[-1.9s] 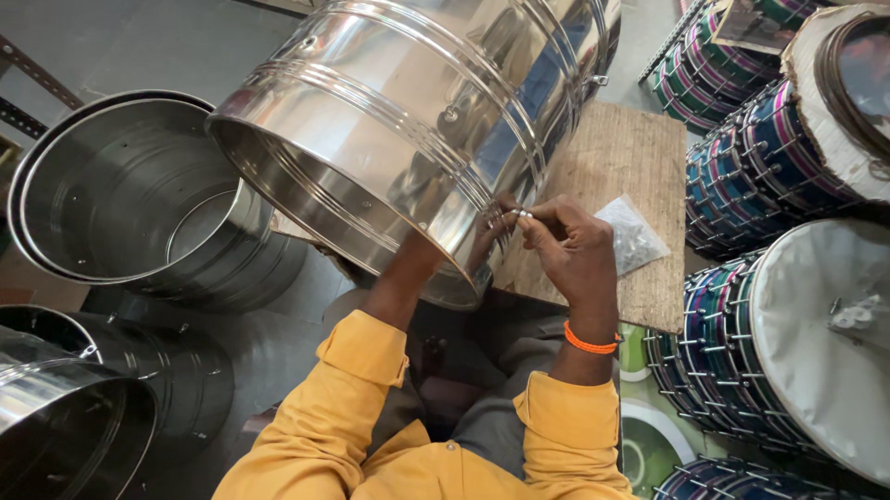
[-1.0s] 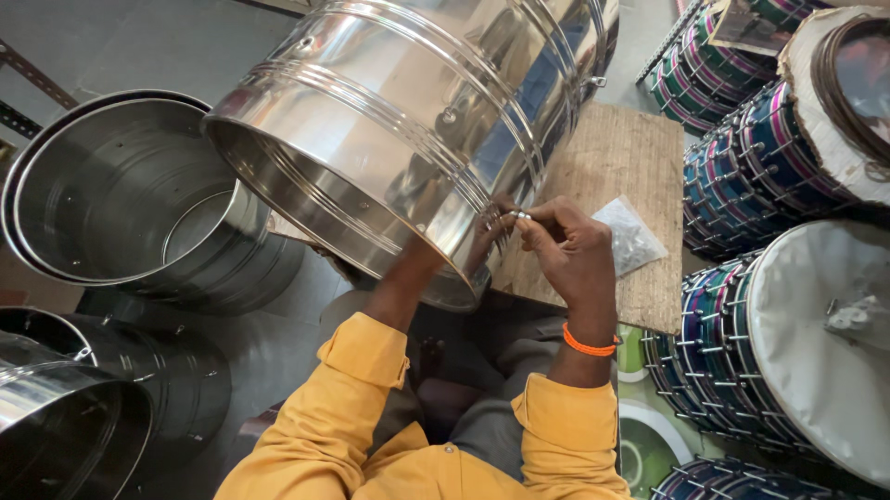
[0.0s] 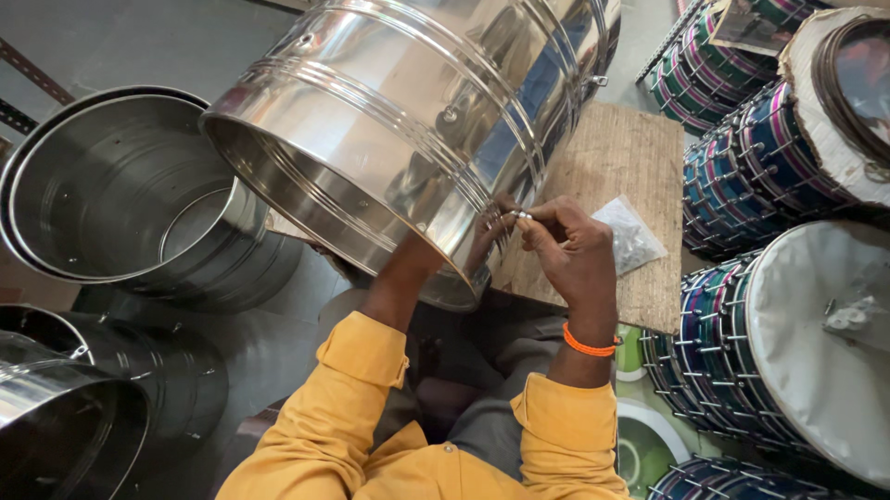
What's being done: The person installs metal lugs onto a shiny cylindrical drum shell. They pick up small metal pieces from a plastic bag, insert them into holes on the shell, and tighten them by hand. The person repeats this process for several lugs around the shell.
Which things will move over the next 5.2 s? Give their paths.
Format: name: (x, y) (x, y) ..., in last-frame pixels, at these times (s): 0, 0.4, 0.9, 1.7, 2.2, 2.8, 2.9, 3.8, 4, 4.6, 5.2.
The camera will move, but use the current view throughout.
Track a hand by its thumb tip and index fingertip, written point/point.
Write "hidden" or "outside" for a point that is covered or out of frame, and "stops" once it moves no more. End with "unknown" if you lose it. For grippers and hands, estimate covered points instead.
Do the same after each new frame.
shiny steel drum shell: (420, 124) (419, 125) (423, 127) (438, 132) (464, 116) (466, 119) (464, 118) (459, 118) (455, 122) (438, 134) (458, 113)
small metal lug: (520, 214) (519, 217) (521, 217) (538, 213) (563, 186) (557, 186) (556, 188) (542, 201) (541, 204) (528, 203) (531, 198)
left hand: (511, 223)/(514, 213) (502, 224)/(505, 208) (505, 227)/(505, 217) (511, 205)/(516, 182) (523, 175)/(523, 151) (533, 188)/(535, 166) (542, 187)/(542, 172) (521, 208)/(536, 184) (513, 206)/(520, 186) (516, 201)/(511, 193) (531, 202)/(542, 191)
right hand: (525, 221)/(527, 221) (524, 222)/(527, 222) (523, 223)/(526, 223) (542, 216)/(549, 222) (567, 181)/(557, 204) (561, 183)/(552, 205) (558, 183)/(551, 207) (552, 190)/(531, 209) (551, 202)/(546, 204) (534, 203)/(535, 228) (535, 211)/(536, 200)

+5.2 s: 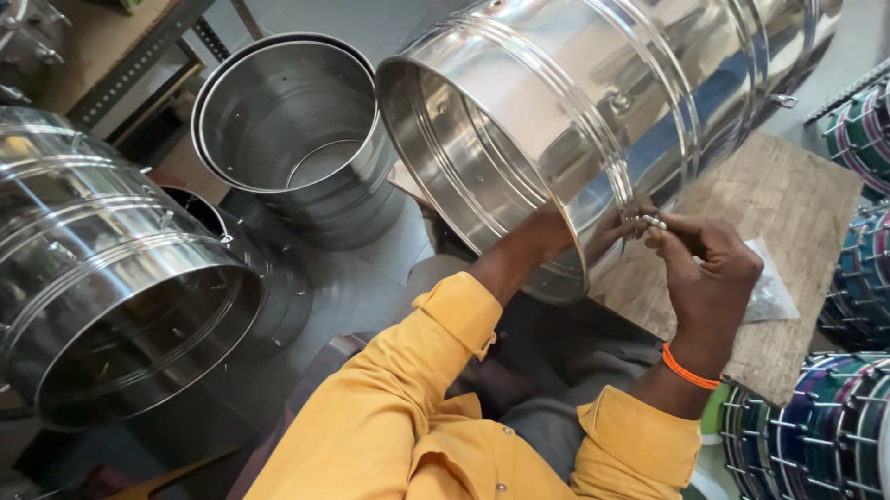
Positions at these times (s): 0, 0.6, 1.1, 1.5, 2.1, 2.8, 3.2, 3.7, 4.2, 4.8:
shiny steel drum shell: (601, 122) (601, 124) (590, 127) (578, 129) (559, 135) (562, 128) (562, 127) (518, 133) (514, 126) (513, 124)
small metal lug: (652, 221) (661, 224) (651, 224) (650, 225) (650, 220) (650, 217) (643, 220) (636, 230) stops
clear plastic bag of metal parts: (768, 287) (768, 287) (768, 287) (768, 287) (768, 287) (768, 287) (768, 287) (712, 289) (732, 284) (717, 283)
left hand: (646, 227)/(662, 220) (632, 209)/(652, 210) (622, 221)/(639, 205) (649, 210)/(634, 221) (632, 222)/(638, 206) (635, 221)/(635, 207) (620, 223)/(631, 190) (520, 283)/(539, 274) (508, 248)/(511, 252) (487, 234)/(494, 236)
right hand: (660, 232)/(665, 220) (674, 207)/(672, 234) (662, 222)/(658, 239) (668, 215)/(646, 233) (654, 229)/(667, 214) (658, 218)/(662, 235) (669, 221)/(657, 238) (750, 291)/(746, 290) (674, 291)/(674, 284) (686, 291)/(685, 271)

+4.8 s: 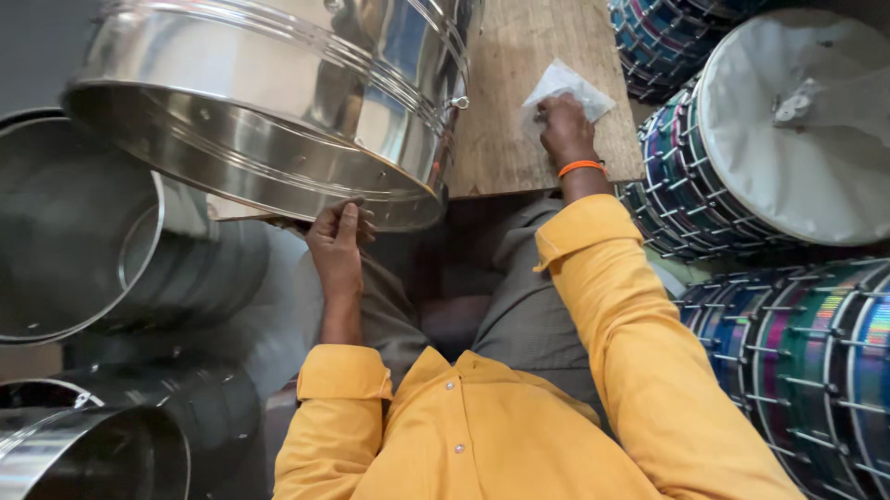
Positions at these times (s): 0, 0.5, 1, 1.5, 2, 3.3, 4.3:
shiny steel drum shell: (285, 86) (296, 67) (312, 69) (330, 78) (330, 78) (330, 78) (315, 87)
small metal lug: hidden hidden hidden (542, 152) (469, 251) (451, 227) (573, 96)
clear plastic bag of metal parts: (567, 97) (575, 91) (563, 111) (586, 101) stops
left hand: (352, 204)/(359, 200) (358, 203)/(363, 199) (369, 205)/(373, 199) (414, 249)/(401, 226) (469, 266)/(463, 247) (443, 233)/(442, 237) (472, 219)/(427, 200)
right hand: (551, 121)/(540, 105) (550, 108)/(545, 105) (589, 80)/(594, 77) (556, 149)/(561, 133) (480, 245)/(477, 230) (466, 230)/(466, 214) (588, 98)/(586, 90)

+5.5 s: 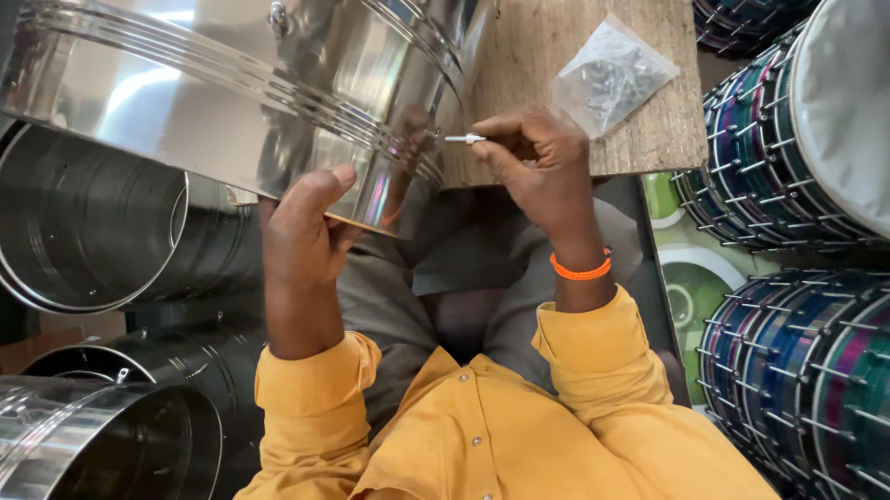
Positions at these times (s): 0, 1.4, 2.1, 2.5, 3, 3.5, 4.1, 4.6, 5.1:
shiny steel drum shell: (257, 86) (298, 59) (299, 57) (290, 56) (269, 56) (255, 57) (263, 59) (280, 55) (267, 59)
small metal lug: (466, 139) (421, 129) (419, 134) stops
left hand: (336, 175)/(336, 147) (343, 184)/(345, 168) (361, 193)/(358, 184) (369, 185)/(373, 184) (389, 158)/(388, 141) (396, 152)/(402, 126) (404, 147)/(404, 123) (386, 153)/(393, 114) (404, 152)/(402, 121)
right hand: (481, 144)/(483, 131) (427, 136)/(425, 118) (426, 140)/(424, 123) (422, 139)/(421, 122) (424, 140)/(424, 124) (421, 136)/(417, 120) (423, 145)/(418, 120) (415, 133)/(448, 138) (424, 142)/(437, 131)

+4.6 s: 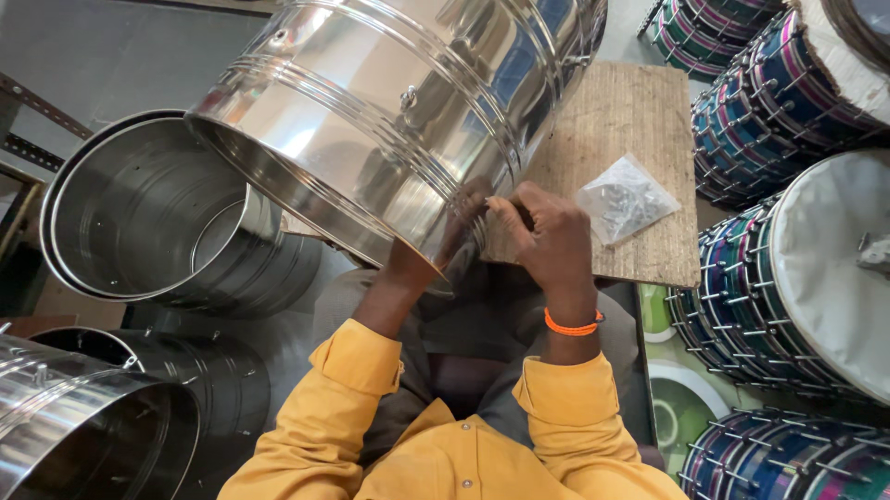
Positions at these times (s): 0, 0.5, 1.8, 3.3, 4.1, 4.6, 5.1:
left hand: (456, 211)/(468, 183) (475, 214)/(480, 190) (470, 209)/(485, 190) (477, 212)/(484, 192) (469, 219)/(491, 200) (472, 215)/(491, 197) (450, 196)/(447, 176)
right hand: (492, 202)/(517, 211) (495, 210)/(507, 204) (495, 211)/(503, 198) (496, 204)/(505, 202) (498, 205)/(509, 202) stops

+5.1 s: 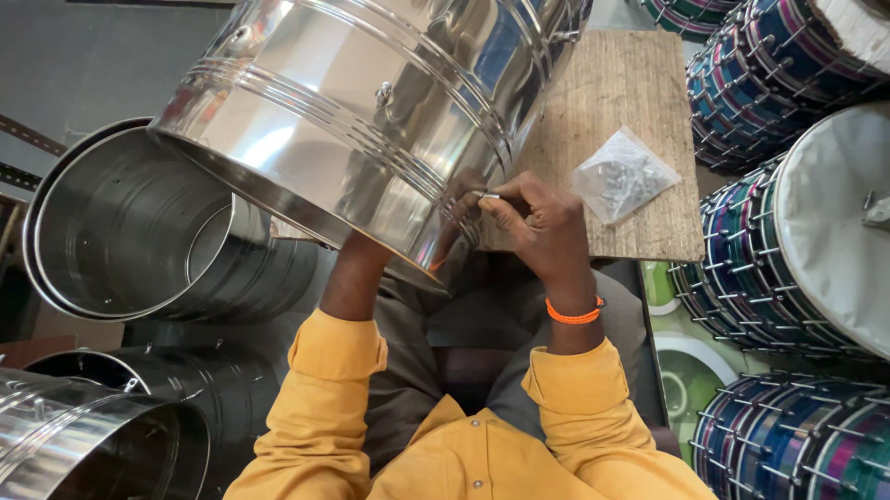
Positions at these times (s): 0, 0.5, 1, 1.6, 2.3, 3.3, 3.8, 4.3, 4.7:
left hand: (435, 189)/(430, 168) (430, 188)/(423, 164) (451, 201)/(449, 170) (448, 216)/(455, 187) (433, 205)/(428, 180) (444, 206)/(434, 178) (438, 204)/(433, 180) (450, 212)/(451, 187) (463, 210)/(467, 184)
right hand: (485, 200)/(499, 197) (488, 193)/(509, 217) (493, 208)/(502, 198) (493, 211)/(501, 192) (490, 209)/(492, 194) (487, 208)/(498, 194) (487, 207)/(503, 195) (484, 213)/(497, 194) (480, 207)/(495, 200)

